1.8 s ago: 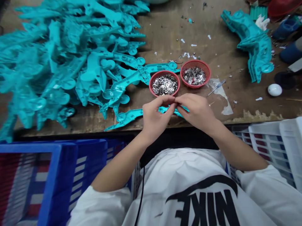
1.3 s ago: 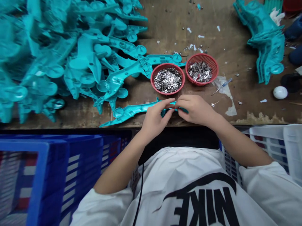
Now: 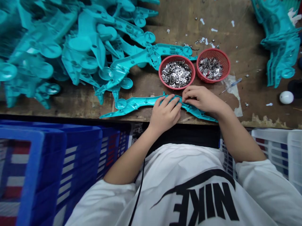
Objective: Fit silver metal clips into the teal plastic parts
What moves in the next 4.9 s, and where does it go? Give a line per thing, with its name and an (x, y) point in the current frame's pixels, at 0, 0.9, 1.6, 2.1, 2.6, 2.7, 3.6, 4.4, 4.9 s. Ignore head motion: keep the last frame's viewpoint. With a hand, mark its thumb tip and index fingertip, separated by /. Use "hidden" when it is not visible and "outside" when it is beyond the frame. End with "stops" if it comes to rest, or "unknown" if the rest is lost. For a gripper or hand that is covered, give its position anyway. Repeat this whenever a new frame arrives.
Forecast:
long teal plastic part: (163, 100) (168, 102) (168, 103) (170, 102) (170, 101) (171, 100) (171, 101) (172, 99) outside
small thin screwdriver: (232, 85) (228, 88) (204, 108) (203, 107) (224, 98) (221, 95) (201, 96) (210, 94) (210, 94)
left hand: (179, 109)/(182, 105) (182, 111)/(188, 105) (185, 113)/(190, 100) (184, 111)/(189, 99) (185, 111)/(191, 100) (185, 111)/(191, 100) (184, 110)/(190, 101) (184, 111)/(190, 102) (143, 73)/(139, 80)
right hand: (184, 100)/(182, 104) (230, 87)/(227, 87) (197, 106)/(194, 107) (199, 104)/(196, 107) (218, 96)/(203, 100) (212, 93)/(199, 99) (196, 100)/(195, 91) (193, 113)/(189, 104) (252, 85)/(265, 75)

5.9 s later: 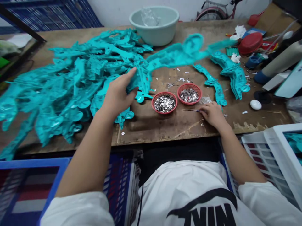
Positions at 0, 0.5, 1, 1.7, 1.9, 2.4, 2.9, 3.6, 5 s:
long teal plastic part: (144, 72) (167, 131) (169, 126) (171, 111) (172, 110) (171, 109) (174, 110) (168, 114) (165, 113)
small silver metal clip: hidden hidden hidden (187, 96) (187, 96) (188, 104) (187, 104) (185, 111) hidden
left hand: (139, 89)/(136, 68) (157, 133)/(164, 124) (162, 129)/(165, 119) (163, 116)/(165, 108) (169, 116)/(168, 107) (182, 106)/(182, 110) (172, 96)/(173, 96) (164, 95)/(164, 96) (168, 100)/(167, 97)
right hand: (200, 110)/(197, 110) (190, 96)/(187, 96) (182, 95)/(185, 96) (186, 100)/(187, 99) (187, 99)/(185, 100) (191, 104)/(187, 107) (189, 104)/(186, 106) (185, 111)/(187, 112) (175, 108)/(173, 109)

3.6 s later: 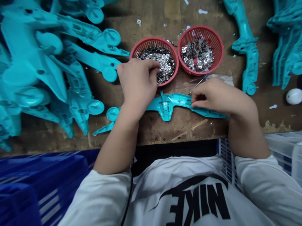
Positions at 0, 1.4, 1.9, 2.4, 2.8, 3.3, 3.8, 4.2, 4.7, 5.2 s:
long teal plastic part: (165, 105) (159, 105) stops
small silver metal clip: hidden hidden hidden hidden hidden (161, 71) (177, 81) (180, 87) (176, 97) (176, 97)
left hand: (157, 68)/(158, 68) (164, 78)/(164, 72) (162, 71)/(161, 72) (165, 73)/(165, 70) (162, 70)/(160, 70) (161, 73)/(160, 73) (179, 80)/(176, 85) (182, 86)/(181, 95) (175, 101)/(179, 99) (173, 100)/(178, 98)
right hand: (192, 103)/(194, 105) (176, 97)/(173, 96) (177, 97)/(173, 96) (178, 93)/(174, 93) (178, 91)/(175, 92) (177, 93)/(174, 94) (180, 85)/(168, 80) (179, 90)/(173, 91) (183, 95)/(178, 101) (182, 97)/(178, 103)

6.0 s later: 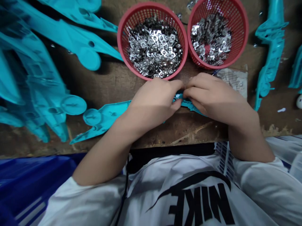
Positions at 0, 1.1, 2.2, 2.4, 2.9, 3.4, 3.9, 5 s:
long teal plastic part: (157, 105) (156, 106) (156, 106) (156, 106) (156, 106) (156, 106) (156, 106) (162, 94)
small thin screwdriver: hidden (204, 87) (204, 87) (204, 87) (204, 87) (204, 87) (214, 81) (213, 103)
small silver metal clip: (180, 95) hidden hidden hidden hidden (193, 120) (193, 120) hidden
left hand: (176, 98)/(180, 98) (212, 91)/(181, 111) (203, 105)/(190, 105) (218, 108)/(185, 112) (211, 121)/(188, 116) unknown
right hand: (187, 96)/(183, 101) (176, 111)/(182, 82) (183, 107)/(168, 105) (177, 110)/(170, 107) (186, 114)/(177, 108) (232, 71)/(216, 71) (208, 84)/(212, 81) (204, 94)/(194, 93)

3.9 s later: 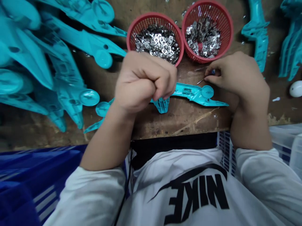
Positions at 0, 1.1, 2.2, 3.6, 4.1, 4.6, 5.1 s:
long teal plastic part: (161, 98) (163, 94) (163, 96) (165, 111) (167, 112) outside (268, 28)
small thin screwdriver: (209, 76) (207, 89) (205, 67) (221, 86) stops
left hand: (178, 74)/(149, 102) (179, 97)/(186, 83) (180, 100)/(185, 83) (178, 111)/(186, 98) (180, 114)/(187, 102) (185, 120)/(194, 110) (184, 118)/(190, 110)
right hand: (204, 80)/(207, 78) (200, 87)/(192, 89) (199, 61)/(191, 85) (192, 113)/(187, 104) (193, 116)/(189, 108) (263, 72)/(281, 55) (239, 65)/(262, 49)

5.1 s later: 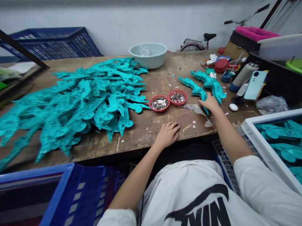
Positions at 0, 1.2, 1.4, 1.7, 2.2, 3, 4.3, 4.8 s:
long teal plastic part: hidden (87, 89) (89, 89) (62, 80) outside (164, 126) (169, 127) (169, 127)
left hand: (176, 132)/(180, 128) (99, 98)/(82, 89) (96, 91)/(84, 92) (66, 78)/(49, 76) outside (176, 134)/(175, 124) (169, 115)/(168, 108) (170, 113)/(169, 113)
right hand: (198, 102)/(206, 95) (199, 115)/(202, 109) (200, 114)/(200, 112) (198, 115)/(199, 113) (198, 115)/(199, 111) (177, 109)/(173, 108) (180, 101)/(178, 103) (182, 101)/(178, 102)

